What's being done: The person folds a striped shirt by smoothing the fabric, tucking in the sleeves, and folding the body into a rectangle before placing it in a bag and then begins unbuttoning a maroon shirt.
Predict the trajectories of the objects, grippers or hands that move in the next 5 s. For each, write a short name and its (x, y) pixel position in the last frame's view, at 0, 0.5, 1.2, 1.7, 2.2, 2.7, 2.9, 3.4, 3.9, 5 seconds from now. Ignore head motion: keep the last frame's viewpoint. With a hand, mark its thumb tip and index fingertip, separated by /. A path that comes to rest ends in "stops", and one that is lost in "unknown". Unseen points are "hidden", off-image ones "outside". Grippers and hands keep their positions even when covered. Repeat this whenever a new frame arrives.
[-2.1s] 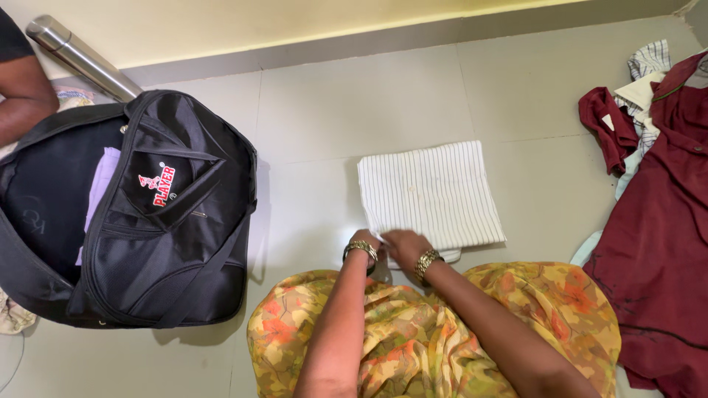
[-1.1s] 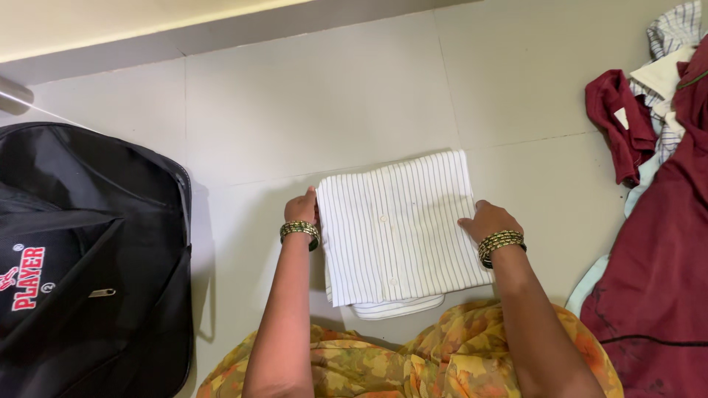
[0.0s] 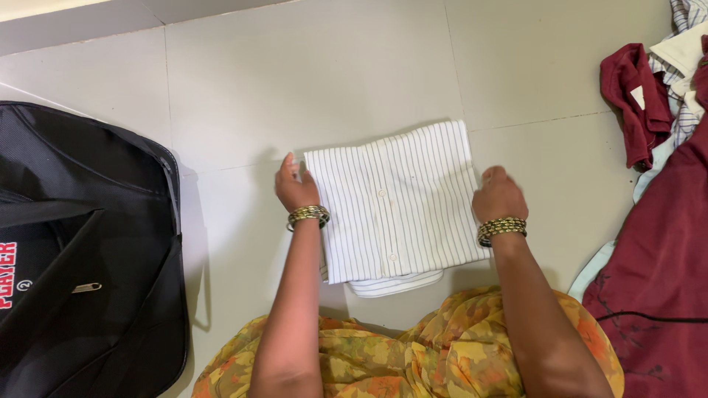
left hand: (308, 174)/(296, 156) (389, 202)/(371, 170) (383, 167)/(372, 144) (366, 171)/(337, 149) (390, 199)/(364, 175) (374, 212)/(343, 191) (343, 207)/(308, 193) (397, 201)/(373, 174) (365, 178)/(337, 156) (398, 238)/(380, 206)
right hand: (478, 197)/(484, 185) (391, 207)/(395, 179) (377, 165)/(380, 145) (423, 151)/(442, 124) (396, 197)/(403, 169) (429, 202)/(443, 174) (458, 189)/(483, 168) (399, 196)/(404, 169) (418, 161)/(435, 138) (410, 222)/(413, 191)

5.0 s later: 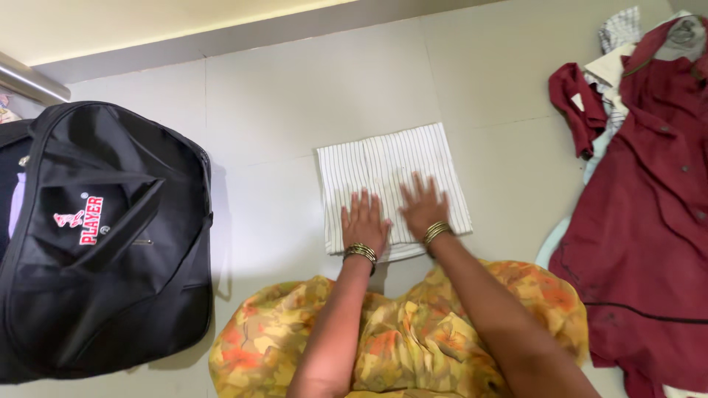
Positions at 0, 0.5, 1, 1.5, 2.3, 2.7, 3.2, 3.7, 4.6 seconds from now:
white pinstriped collared shirt: (392, 191) (393, 184) (393, 183) (398, 184) (396, 213) (390, 197) (391, 211) stops
left hand: (389, 219)/(374, 193) (356, 231)/(327, 219) (350, 227)/(346, 226) (348, 221)/(342, 217) (323, 185)/(313, 177) (378, 225)/(376, 229) (321, 202)/(312, 197) (320, 193)/(310, 192) (320, 190)/(316, 186)
right hand: (400, 208)/(402, 184) (454, 210)/(476, 200) (451, 210)/(465, 210) (455, 204)/(456, 207) (474, 166)/(487, 154) (425, 206)/(426, 198) (455, 177)/(453, 177) (442, 169)/(454, 173) (451, 158)/(455, 162)

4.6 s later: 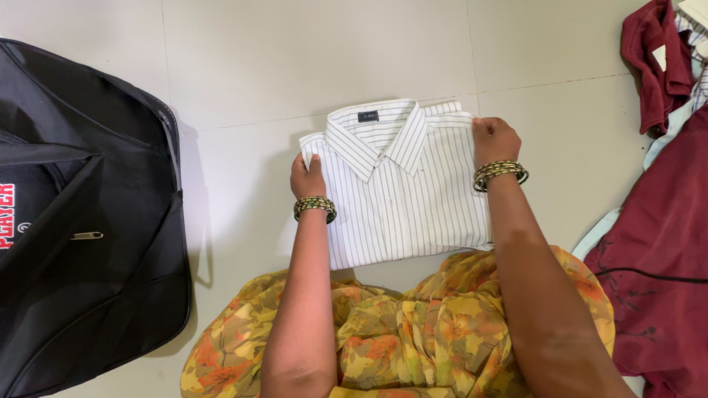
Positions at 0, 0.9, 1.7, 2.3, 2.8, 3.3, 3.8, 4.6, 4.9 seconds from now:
left hand: (314, 157)/(309, 151) (315, 166)/(290, 151) (403, 193)/(400, 191) (403, 199)/(398, 191) (371, 179)/(373, 173) (377, 212)/(345, 185) (391, 204)/(363, 177) (353, 176)/(340, 141) (351, 168)/(322, 141)
right hand: (476, 122)/(479, 126) (464, 132)/(476, 112) (477, 129)/(481, 115) (426, 169)/(425, 173) (460, 168)/(447, 153) (404, 202)/(419, 169) (393, 199)/(402, 169) (421, 153)/(424, 125) (434, 146)/(457, 115)

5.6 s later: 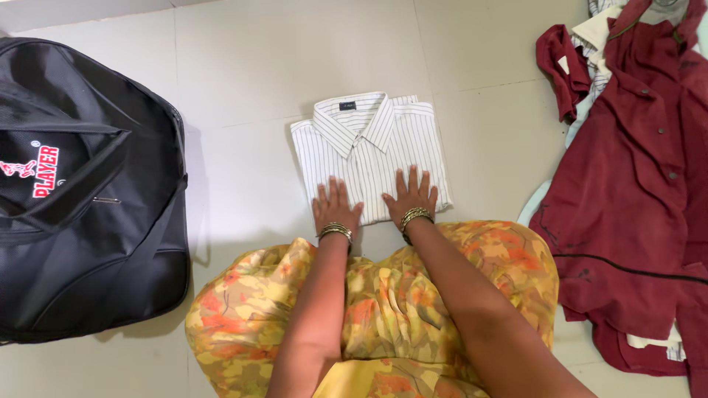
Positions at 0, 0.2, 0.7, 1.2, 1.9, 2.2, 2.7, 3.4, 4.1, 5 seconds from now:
left hand: (360, 202)/(339, 180) (342, 203)/(314, 184) (382, 215)/(369, 188) (376, 202)/(367, 177) (352, 195)/(347, 173) (337, 159)/(325, 138) (344, 178)/(331, 155) (339, 158)/(320, 137) (371, 184)/(352, 162) (372, 187)/(356, 166)
right hand: (386, 194)/(399, 169) (405, 183)/(429, 162) (387, 203)/(388, 178) (381, 191)/(379, 171) (357, 202)/(354, 180) (349, 211)/(350, 184) (356, 206)/(353, 181) (357, 205)/(355, 178) (377, 200)/(377, 175) (378, 154)/(400, 124)

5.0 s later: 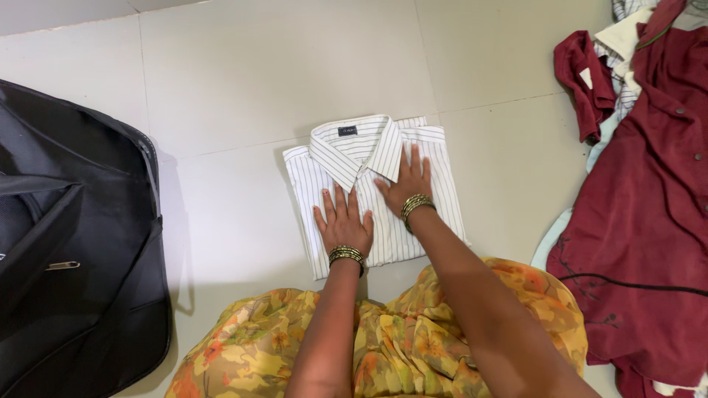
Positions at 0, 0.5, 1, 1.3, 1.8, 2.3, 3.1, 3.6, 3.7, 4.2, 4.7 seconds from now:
left hand: (370, 212)/(351, 188) (364, 211)/(348, 186) (366, 212)/(350, 187) (366, 211)/(350, 186) (360, 220)/(338, 194) (326, 211)/(290, 207) (323, 223)/(315, 211) (362, 236)/(366, 231) (362, 240)/(364, 233) (352, 216)/(353, 205) (352, 217)/(356, 212)
right hand: (375, 176)/(399, 140) (371, 207)/(378, 181) (389, 165)/(408, 128) (386, 179)/(402, 150) (383, 224)/(386, 193) (421, 189)/(443, 187) (425, 191)/(432, 187) (384, 235)/(379, 223) (389, 238)/(387, 221) (372, 213)/(371, 207) (380, 212)/(383, 206)

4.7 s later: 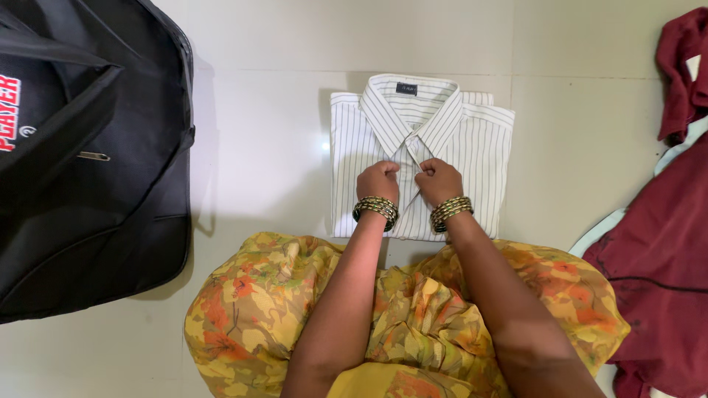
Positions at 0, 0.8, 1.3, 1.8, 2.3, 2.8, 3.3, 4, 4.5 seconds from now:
left hand: (391, 172)/(396, 167) (400, 172)/(403, 170) (401, 172)/(404, 171) (402, 167)/(398, 169) (401, 165)/(396, 166) (410, 158)/(407, 156) (418, 168)/(412, 138) (334, 113)/(323, 107) (336, 112)/(324, 110)
right hand: (419, 174)/(422, 169) (418, 180)/(419, 179) (416, 176)/(419, 175) (416, 171)/(418, 173) (424, 168)/(413, 161) (460, 144)/(451, 132) (418, 136)/(433, 110) (469, 112)/(470, 106) (460, 117)/(462, 106)

